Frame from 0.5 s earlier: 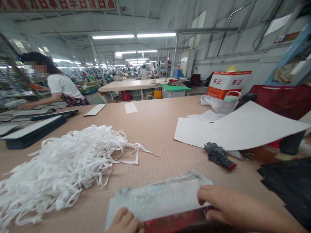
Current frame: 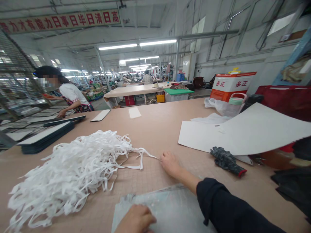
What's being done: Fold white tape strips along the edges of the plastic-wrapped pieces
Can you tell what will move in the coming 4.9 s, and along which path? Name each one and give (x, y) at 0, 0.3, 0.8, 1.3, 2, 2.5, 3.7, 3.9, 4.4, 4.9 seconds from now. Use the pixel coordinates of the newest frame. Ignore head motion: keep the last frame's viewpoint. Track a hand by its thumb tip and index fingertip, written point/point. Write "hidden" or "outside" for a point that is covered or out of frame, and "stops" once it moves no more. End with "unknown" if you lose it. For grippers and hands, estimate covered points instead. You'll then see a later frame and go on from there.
white tape strip: (147, 153) (145, 154) (197, 142) (183, 164) (197, 170) (186, 159) (186, 152) (196, 161) (220, 138) (177, 163)
white tape strip: hidden hidden hidden hidden hidden hidden (142, 166) (147, 169) (148, 165) (149, 173)
right hand: (164, 162)/(162, 163) (163, 161)/(162, 164) (219, 147)/(226, 150) (188, 168)/(184, 167) (211, 153)/(210, 153) (210, 147)/(211, 148) (225, 136)/(224, 128) (217, 135)/(215, 128) (223, 133)/(225, 127) (181, 156)/(181, 152)

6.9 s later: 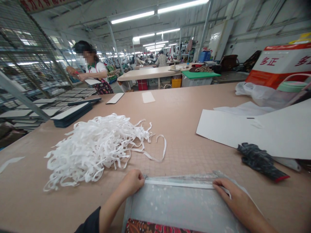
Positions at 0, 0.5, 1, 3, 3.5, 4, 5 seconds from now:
white tape strip: (181, 184) (181, 182) (183, 182) (188, 180) (180, 179) (184, 179) (193, 177)
red patterned fabric piece with gray backing: (180, 206) (180, 206) (180, 206) (180, 206) (180, 206) (180, 206) (225, 201)
left hand: (140, 180)/(142, 184) (141, 182)/(145, 182) (143, 192)/(159, 182) unknown
right hand: (215, 187)/(213, 187) (215, 184)/(214, 184) (216, 184)/(213, 184) (231, 186)/(220, 179) (246, 198)/(231, 191) (249, 194)/(243, 193) (247, 187)/(233, 172)

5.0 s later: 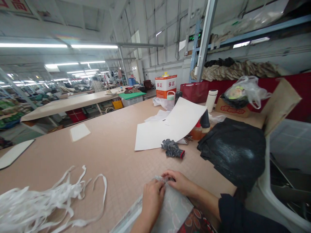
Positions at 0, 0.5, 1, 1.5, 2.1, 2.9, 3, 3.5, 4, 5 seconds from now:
white tape strip: (136, 212) (138, 212) (138, 213) (138, 213) (134, 216) (132, 220) (130, 221) (136, 218) (133, 221) outside
red patterned fabric piece with gray backing: (163, 214) (166, 214) (167, 215) (168, 216) (164, 217) outside outside outside outside outside
left hand: (163, 188)/(166, 187) (163, 190)/(166, 185) (162, 192)/(165, 184) (161, 191)/(165, 184) (158, 190)/(162, 190) (124, 227)/(128, 229) (123, 225)/(127, 227) (131, 223)/(135, 223) (138, 224)/(141, 221) outside
right hand: (171, 184)/(162, 177) (170, 181)/(165, 178) (167, 179)/(165, 180) (166, 179)/(164, 178) (166, 183)/(162, 186) (165, 191)/(164, 196) (164, 190)/(162, 195) (156, 195)/(155, 200) (156, 204)/(158, 207) (161, 203)/(159, 208)

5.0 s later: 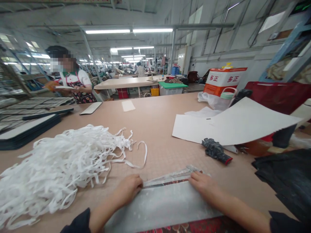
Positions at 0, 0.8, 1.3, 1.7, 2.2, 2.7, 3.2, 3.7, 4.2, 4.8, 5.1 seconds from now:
white tape strip: (153, 186) (159, 187) (165, 187) (164, 186) (169, 185) (170, 184) (167, 185) (166, 185) (166, 186) hidden hidden
red patterned fabric piece with gray backing: (163, 204) (161, 207) (162, 210) (165, 204) (163, 207) (164, 208) (162, 208) stops
left hand: (139, 187)/(142, 190) (133, 192)/(133, 194) (126, 204)/(130, 201) (122, 204)/(129, 195) (123, 204)/(130, 196) (121, 199)/(122, 188) (119, 201)/(122, 196) (118, 197)/(122, 191) (122, 200)/(126, 197) (123, 203)/(128, 196) (122, 202)/(128, 193)
right hand: (193, 183)/(190, 186) (170, 188)/(167, 192) (142, 195)/(141, 198) (132, 204)/(130, 201) (155, 196)/(153, 197) (151, 192)/(148, 191) (133, 207)/(131, 202) (132, 201)/(123, 191) (130, 189)/(124, 193) (126, 189)/(123, 191) (126, 188)/(124, 189)

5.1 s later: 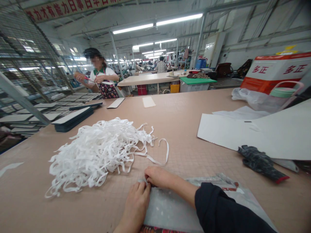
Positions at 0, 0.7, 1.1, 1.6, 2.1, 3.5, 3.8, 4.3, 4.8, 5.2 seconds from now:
white tape strip: (166, 162) (166, 162) (166, 162) (166, 162) (166, 162) (164, 160) (178, 164) (170, 177) (180, 187) (180, 186)
red patterned fabric piece with gray backing: (185, 210) (196, 206) (208, 210) (236, 231) (159, 232) stops
left hand: (146, 192)/(150, 185) (146, 191)/(152, 184) (156, 185)/(158, 182) (169, 210)/(170, 212) (183, 218)/(189, 216) (143, 163)/(149, 156) (145, 161)/(149, 156) (152, 180)/(149, 184) (147, 186)/(148, 187) (147, 185)/(148, 186)
right hand: (149, 180)/(146, 180) (171, 195)/(170, 193) (231, 192)/(224, 192) outside/(256, 226) (213, 190)/(210, 190) (162, 164)/(162, 165) (181, 166)/(178, 169) (189, 173)/(188, 176) (211, 186)/(215, 194) (211, 187)/(215, 194)

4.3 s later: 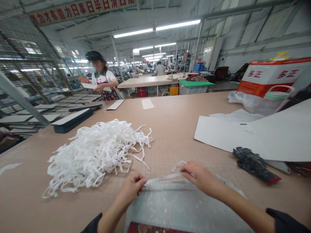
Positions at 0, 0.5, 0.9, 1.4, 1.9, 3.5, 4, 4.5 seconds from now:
white tape strip: (165, 177) (175, 188) (175, 187) (175, 187) (175, 187) (189, 185) (182, 184) (186, 183)
red patterned fabric piece with gray backing: (182, 207) (182, 207) (182, 207) (182, 207) (182, 207) (182, 207) (182, 207) (210, 199)
left hand: (148, 181)/(145, 185) (144, 187)/(144, 188) (144, 186)/(144, 187) (143, 189)/(144, 192) (137, 193)/(146, 189) unknown
right hand: (184, 173)/(182, 176) (205, 187)/(209, 195) (206, 187)/(209, 195) (206, 188)/(209, 195) (207, 188)/(209, 193) (235, 186)/(235, 188) (217, 201)/(207, 193) (245, 194)/(240, 194)

